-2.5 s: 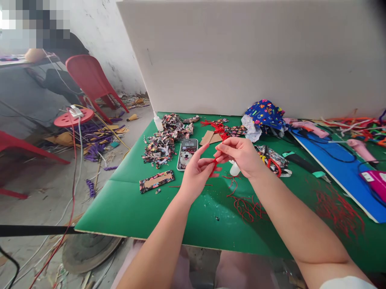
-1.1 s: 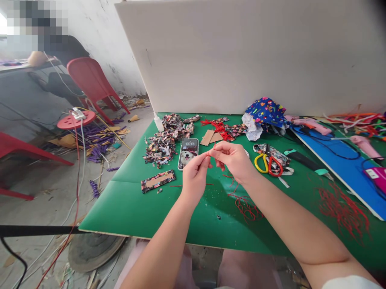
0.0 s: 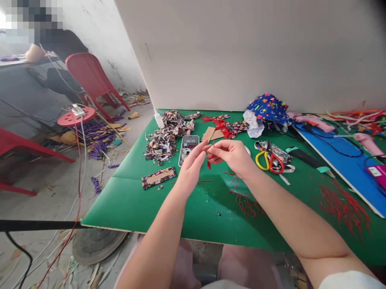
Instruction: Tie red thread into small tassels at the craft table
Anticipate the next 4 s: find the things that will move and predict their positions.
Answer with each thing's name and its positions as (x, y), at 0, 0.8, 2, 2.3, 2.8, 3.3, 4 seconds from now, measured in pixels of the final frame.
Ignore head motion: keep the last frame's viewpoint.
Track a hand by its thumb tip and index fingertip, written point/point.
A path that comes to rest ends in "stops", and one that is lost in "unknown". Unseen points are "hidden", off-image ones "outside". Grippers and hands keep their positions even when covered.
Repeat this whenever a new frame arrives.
red thread tassel: (209, 161) (211, 160) (224, 168) (221, 167) (217, 170) stops
left hand: (205, 154)/(209, 141) (209, 156)/(212, 151) (222, 163)/(223, 167) (219, 161)/(219, 165) (220, 164)/(220, 169) (216, 163)/(217, 167) (216, 162)/(215, 167)
right hand: (208, 149)/(208, 151) (211, 148)/(210, 153) (222, 160)/(220, 161) (222, 159)/(220, 162) (222, 162)/(220, 164) (222, 160)/(221, 160) (219, 166)/(217, 158)

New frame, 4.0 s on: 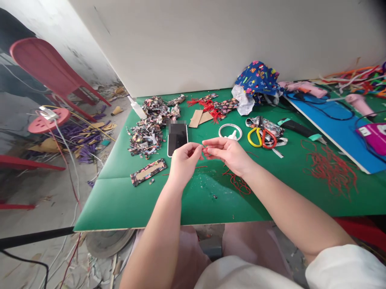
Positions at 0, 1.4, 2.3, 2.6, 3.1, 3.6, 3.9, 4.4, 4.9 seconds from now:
right hand: (207, 150)/(204, 142) (207, 147)/(209, 148) (210, 145)/(204, 144) (211, 143)/(208, 141) (213, 141)/(212, 140) (210, 149)/(204, 149) (209, 149)/(206, 149) (207, 151)/(206, 150) (207, 147)/(207, 147)

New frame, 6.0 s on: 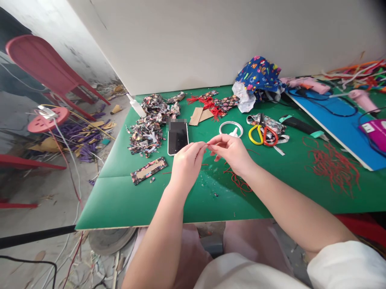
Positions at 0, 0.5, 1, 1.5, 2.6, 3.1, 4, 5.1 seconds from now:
red thread tassel: (209, 147) (209, 147) (210, 148) (207, 146) (208, 148) (210, 149) (203, 148) (194, 157)
left hand: (206, 147)/(208, 148) (206, 147)/(209, 146) (207, 149)/(210, 147) (203, 147)/(206, 146) (205, 148)/(208, 145) (208, 148)/(211, 145) (197, 141)/(201, 147) (189, 137)/(194, 143)
right hand: (207, 146)/(208, 145) (208, 147)/(210, 147) (208, 148)/(211, 148) (213, 141)/(208, 143) (209, 144)/(209, 146) (209, 144)/(211, 145) (208, 148)/(207, 149) (200, 168)/(201, 168)

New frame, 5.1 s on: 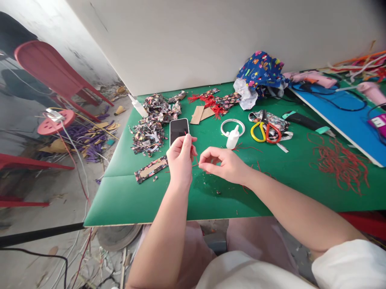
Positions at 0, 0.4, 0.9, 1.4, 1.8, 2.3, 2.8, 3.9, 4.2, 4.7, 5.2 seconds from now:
red thread tassel: (195, 156) (204, 157) (209, 154) (213, 155) (214, 156) (205, 151) (202, 149) (201, 155) (210, 157) stops
left hand: (190, 135)/(195, 142) (194, 136)/(200, 141) (205, 141)/(208, 134) (207, 145)/(209, 133) (211, 146)/(210, 133) (200, 142)/(199, 130) (201, 141)/(199, 133) (205, 142)/(198, 128) (215, 150)/(207, 130) (217, 151)/(210, 131) (214, 148)/(207, 133)
right hand: (201, 166)/(202, 166) (204, 154)/(204, 156) (206, 149)/(206, 149) (209, 144)/(210, 146) (209, 143)/(209, 146) (204, 154)/(208, 155) (205, 149)/(206, 149) (211, 142)/(208, 146) (209, 143)/(208, 144) (211, 140)/(210, 143) (216, 136)/(215, 138)

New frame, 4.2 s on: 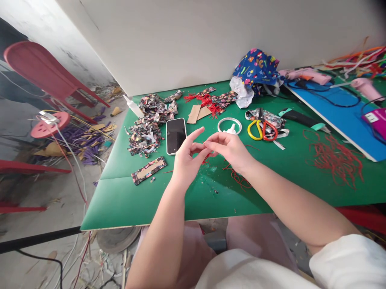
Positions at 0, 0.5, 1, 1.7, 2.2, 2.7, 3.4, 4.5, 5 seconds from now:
red thread tassel: (206, 157) (209, 157) (208, 156) (208, 154) (211, 153) (210, 151) (211, 150) (202, 148) (197, 153)
left hand: (211, 149)/(203, 130) (213, 151)/(206, 131) (210, 147)/(203, 132) (203, 145)/(204, 142) (210, 150)/(211, 147) (207, 149)/(210, 147) (206, 149)/(211, 148) (196, 147)/(200, 147) (190, 150)/(195, 152)
right hand: (205, 143)/(204, 144) (207, 140)/(206, 142) (212, 135)/(212, 138) (211, 136)/(209, 139) (212, 136)/(210, 140) (213, 135)/(211, 138) (212, 135)/(211, 139) (207, 153)/(207, 158) (206, 150)/(205, 154)

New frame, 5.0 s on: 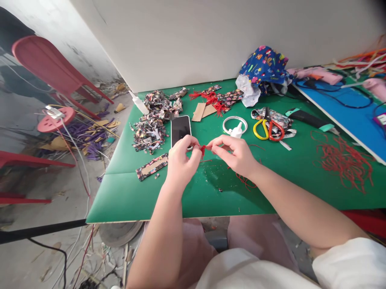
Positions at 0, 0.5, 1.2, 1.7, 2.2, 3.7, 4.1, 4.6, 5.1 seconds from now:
red thread tassel: (203, 150) (198, 155) (210, 146) (203, 145) (202, 155) (205, 149) (199, 153) (202, 157) (204, 154)
left hand: (196, 147)/(201, 150) (195, 136)/(197, 152) (197, 138)/(196, 154) (191, 135)/(193, 154) (188, 135)/(194, 154) (204, 138)/(208, 145) (197, 133)/(206, 142) (206, 138)/(211, 145) (207, 143)/(209, 153)
right hand: (213, 148)/(211, 151) (207, 161)/(205, 163) (215, 142)/(214, 146) (214, 144)/(214, 149) (208, 167)/(208, 173) (211, 147)/(209, 146) (211, 146)/(209, 145) (211, 149)/(208, 150) (211, 151)/(211, 154)

